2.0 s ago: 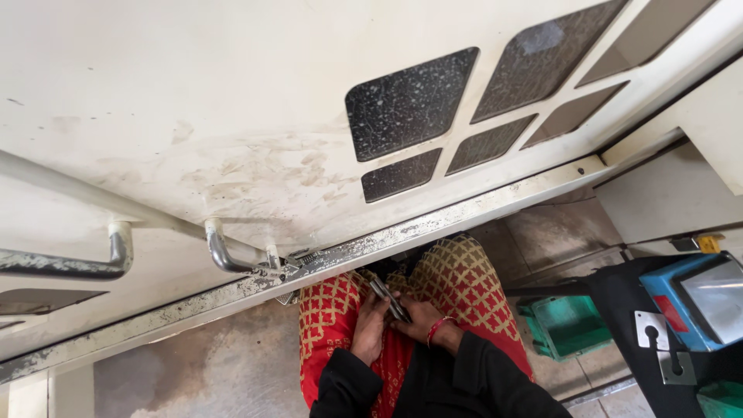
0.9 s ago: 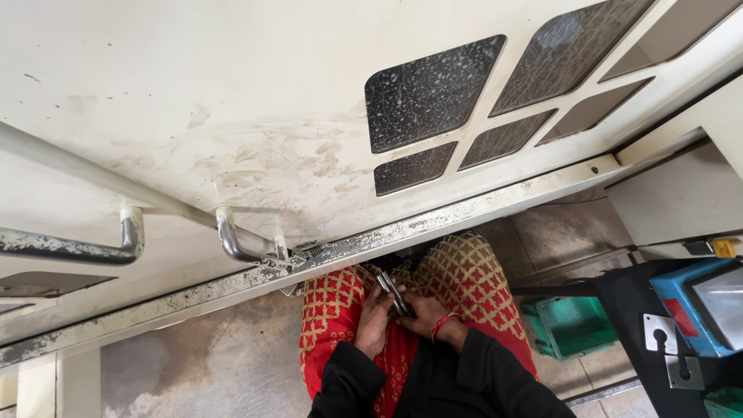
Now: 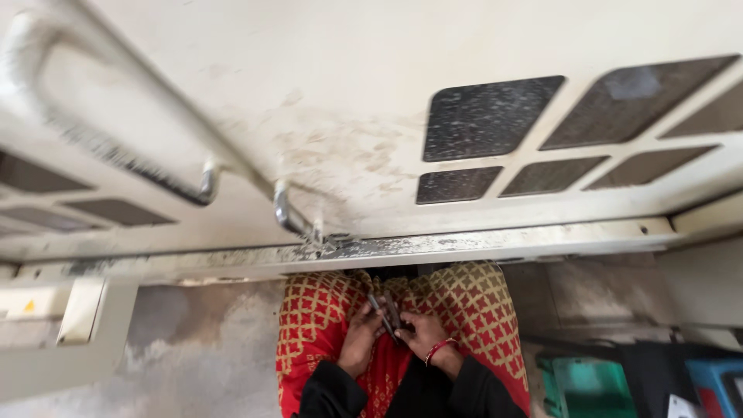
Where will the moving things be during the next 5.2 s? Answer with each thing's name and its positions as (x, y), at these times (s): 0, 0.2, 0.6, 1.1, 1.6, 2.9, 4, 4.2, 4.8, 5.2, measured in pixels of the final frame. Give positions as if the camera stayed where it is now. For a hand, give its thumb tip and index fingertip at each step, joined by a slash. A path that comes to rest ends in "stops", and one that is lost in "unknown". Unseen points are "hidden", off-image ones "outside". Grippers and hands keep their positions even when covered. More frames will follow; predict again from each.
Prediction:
cream sliding door with long handle: (99, 174) (99, 174) (99, 174) (99, 174) outside outside outside outside outside outside
cream sliding door with short handle: (441, 104) (441, 104) (441, 104) (441, 104) (403, 107) (438, 95) (432, 104) (430, 104) stops
dark steel rod with threaded end: (382, 317) (354, 318) (309, 339) (157, 235) (168, 245) (181, 249) (190, 241) stops
dark steel rod: (401, 322) (411, 311) (431, 320) (343, 224) (346, 232) (323, 248) (336, 243) stops
left hand: (378, 309)/(385, 297) (336, 310)/(345, 294) (292, 306)/(307, 295) (84, 190)/(166, 94) (124, 227)/(208, 122) (111, 249)/(205, 160) (139, 234)/(225, 150) stops
right hand: (398, 331)/(397, 323) (401, 323)/(398, 319) (418, 304)/(411, 321) (317, 217)/(312, 199) (325, 222)/(323, 219) (299, 252)/(297, 244) (308, 249)/(315, 239) (307, 247)/(313, 235) (306, 248)/(309, 233) (305, 246)/(309, 231)

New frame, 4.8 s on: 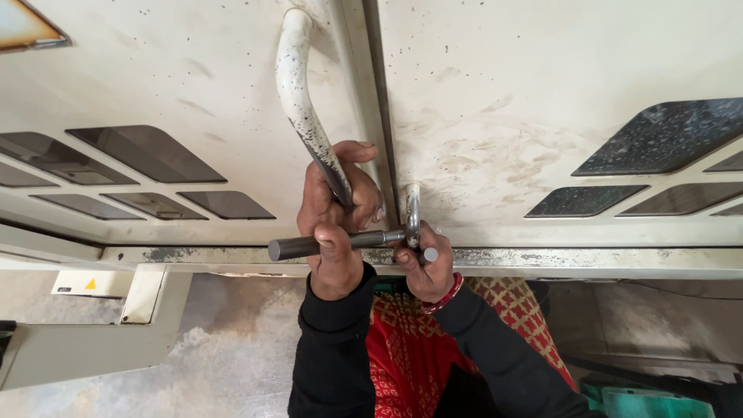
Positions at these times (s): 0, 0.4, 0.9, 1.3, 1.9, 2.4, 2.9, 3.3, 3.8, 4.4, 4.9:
cream sliding door with long handle: (174, 122) (178, 121) (173, 123) (164, 116) (168, 93) (165, 93) (156, 93) (149, 104) (99, 105) (55, 117) (54, 121)
cream sliding door with short handle: (580, 122) (582, 123) (584, 123) (590, 102) (642, 47) (642, 42) (625, 54) (599, 68) (575, 73) (569, 75) (570, 81)
dark steel rod with threaded end: (337, 243) (338, 243) (336, 243) (339, 240) (346, 233) (345, 230) (330, 227) (321, 220) (295, 223) (266, 224) (266, 225)
dark steel rod: (426, 252) (426, 253) (427, 253) (433, 248) (431, 243) (429, 240) (431, 238) (435, 237) stops
left hand: (315, 234)/(362, 148) (316, 235)/(363, 147) (321, 235)/(364, 145) (329, 228)/(369, 139) (336, 217)/(375, 139) (340, 219)/(375, 140) (336, 214)/(378, 135) (337, 209)/(385, 137) (286, 199)/(324, 142) (250, 191)/(277, 134) (258, 188)/(277, 134)
right hand: (401, 254)/(395, 238) (399, 252)/(395, 236) (399, 248)/(395, 233) (408, 244)/(403, 234) (407, 239)/(401, 229) (406, 239)/(398, 230) (405, 236)/(399, 228) (409, 235)/(403, 227) stops

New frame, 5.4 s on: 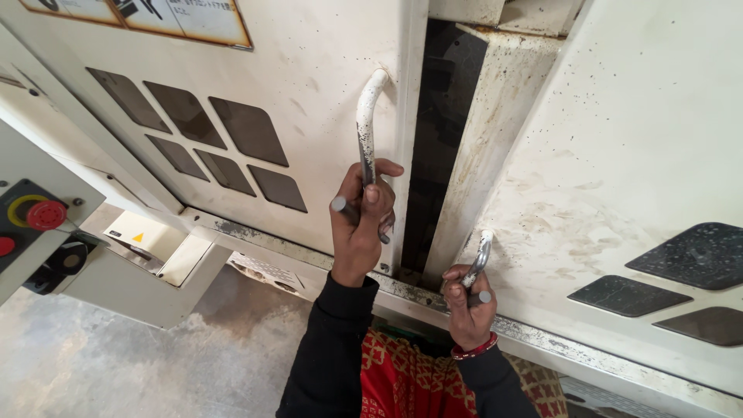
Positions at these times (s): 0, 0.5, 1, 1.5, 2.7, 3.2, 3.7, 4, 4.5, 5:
cream sliding door with long handle: (265, 110) (198, 94) (152, 125) (121, 82) stops
cream sliding door with short handle: (639, 197) (718, 216) outside hidden hidden hidden hidden hidden hidden hidden
dark steel rod with threaded end: (359, 219) (286, 175) (150, 155) (215, 222) (316, 185) (301, 230) stops
dark steel rod: (477, 298) (553, 323) outside hidden (402, 291) (342, 113) (316, 84) (306, 79) stops
shiny machined steel rod: hidden hidden (287, 77) (287, 77) (341, 177) (304, 216) (300, 215) (299, 216) (295, 212) (296, 210)
left hand: (376, 184)/(397, 173) (302, 151)/(316, 153) (132, 118)/(153, 117) (200, 191)/(219, 194) (339, 182)/(350, 175) (309, 234)/(316, 217) (307, 235)/(313, 214) (309, 238)/(311, 217) (307, 238)/(309, 214) (305, 234)/(307, 208)
right hand: (455, 285)/(449, 274) (539, 305)/(529, 307) outside (618, 378)/(616, 366) (401, 284)/(411, 270) (346, 105)/(364, 98) (306, 75)/(336, 71) (293, 85)/(321, 50) (290, 91)/(320, 47) (298, 98)/(320, 56)

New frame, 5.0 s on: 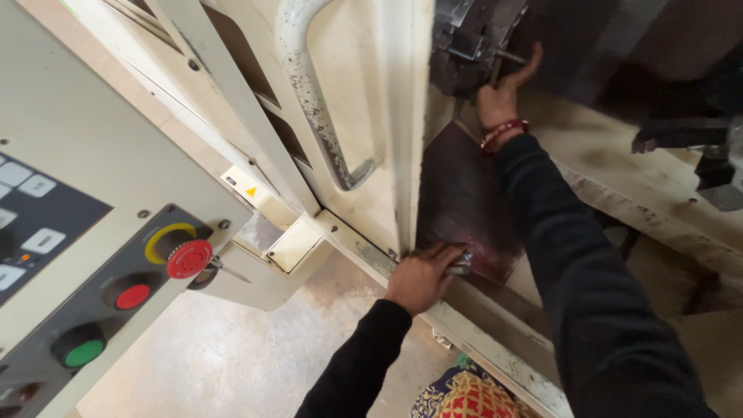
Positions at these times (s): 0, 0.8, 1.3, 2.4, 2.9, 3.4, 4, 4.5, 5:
dark steel rod with threaded end: (455, 268) (447, 267) outside outside outside outside outside outside outside
shiny machined steel rod: (462, 258) (615, 413) outside outside outside outside outside outside outside
left hand: (452, 276)/(465, 244) (446, 260)/(452, 243) outside outside outside outside outside outside outside
right hand: (486, 82)/(547, 23) (459, 277)/(461, 250) outside outside outside outside outside outside outside

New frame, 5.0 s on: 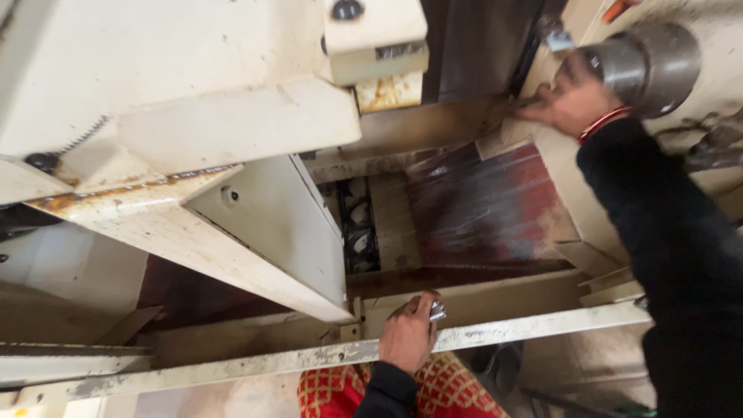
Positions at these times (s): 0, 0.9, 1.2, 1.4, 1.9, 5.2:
cream sliding door with short handle: outside outside outside outside hidden (376, 244)
dark steel rod with threaded end: (543, 99) (553, 92) (556, 90) (556, 90) (556, 90) hidden
shiny machined steel rod: (437, 315) (433, 326) (432, 317) (431, 316) (434, 320) outside
shiny machined steel rod: (438, 308) (439, 310) (437, 311) (436, 309) (437, 307) outside
left hand: (431, 321)/(430, 298) (430, 330)/(433, 307) (429, 322)/(431, 299) (427, 322)/(429, 299) (424, 324)/(431, 301) outside
right hand: (541, 108)/(514, 109) (571, 105)/(554, 91) (533, 112)/(548, 94) (481, 142)/(484, 121) (530, 76)/(508, 80) (373, 269)/(390, 249)

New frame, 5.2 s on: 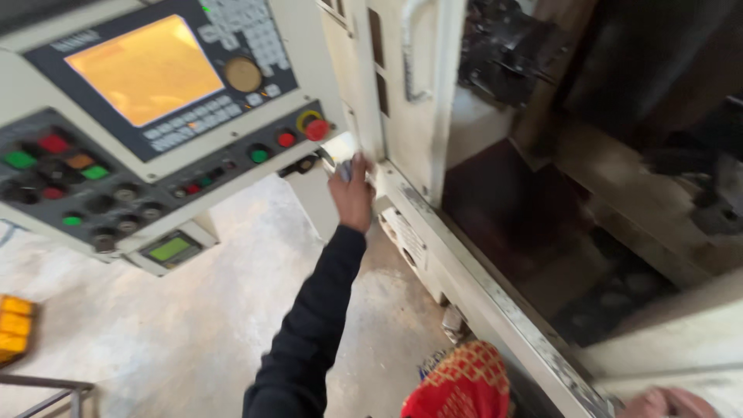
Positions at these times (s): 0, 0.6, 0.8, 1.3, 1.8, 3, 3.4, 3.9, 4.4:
cream sliding door with long handle: (401, 64) (428, 82) (444, 112) (543, 201) (587, 231) (585, 248) stops
cream sliding door with short handle: (691, 372) outside outside outside outside outside stops
shiny machined steel rod: (345, 172) (423, 153) (451, 187) (582, 272) (627, 331) (447, 399) outside outside outside
shiny machined steel rod: (351, 170) (429, 153) (457, 188) (596, 271) (646, 334) outside outside outside outside
left hand: (358, 151)/(370, 169) (422, 99)/(442, 110) (462, 135)/(483, 147) (624, 284)/(659, 287) (681, 344)/(728, 324) (445, 376)/(462, 388) (427, 403)/(436, 405) outside outside
right hand: (670, 386)/(716, 399) (649, 382)/(694, 392) (647, 386)/(676, 394) (641, 396)/(660, 392) (634, 391)/(661, 384) outside outside outside outside

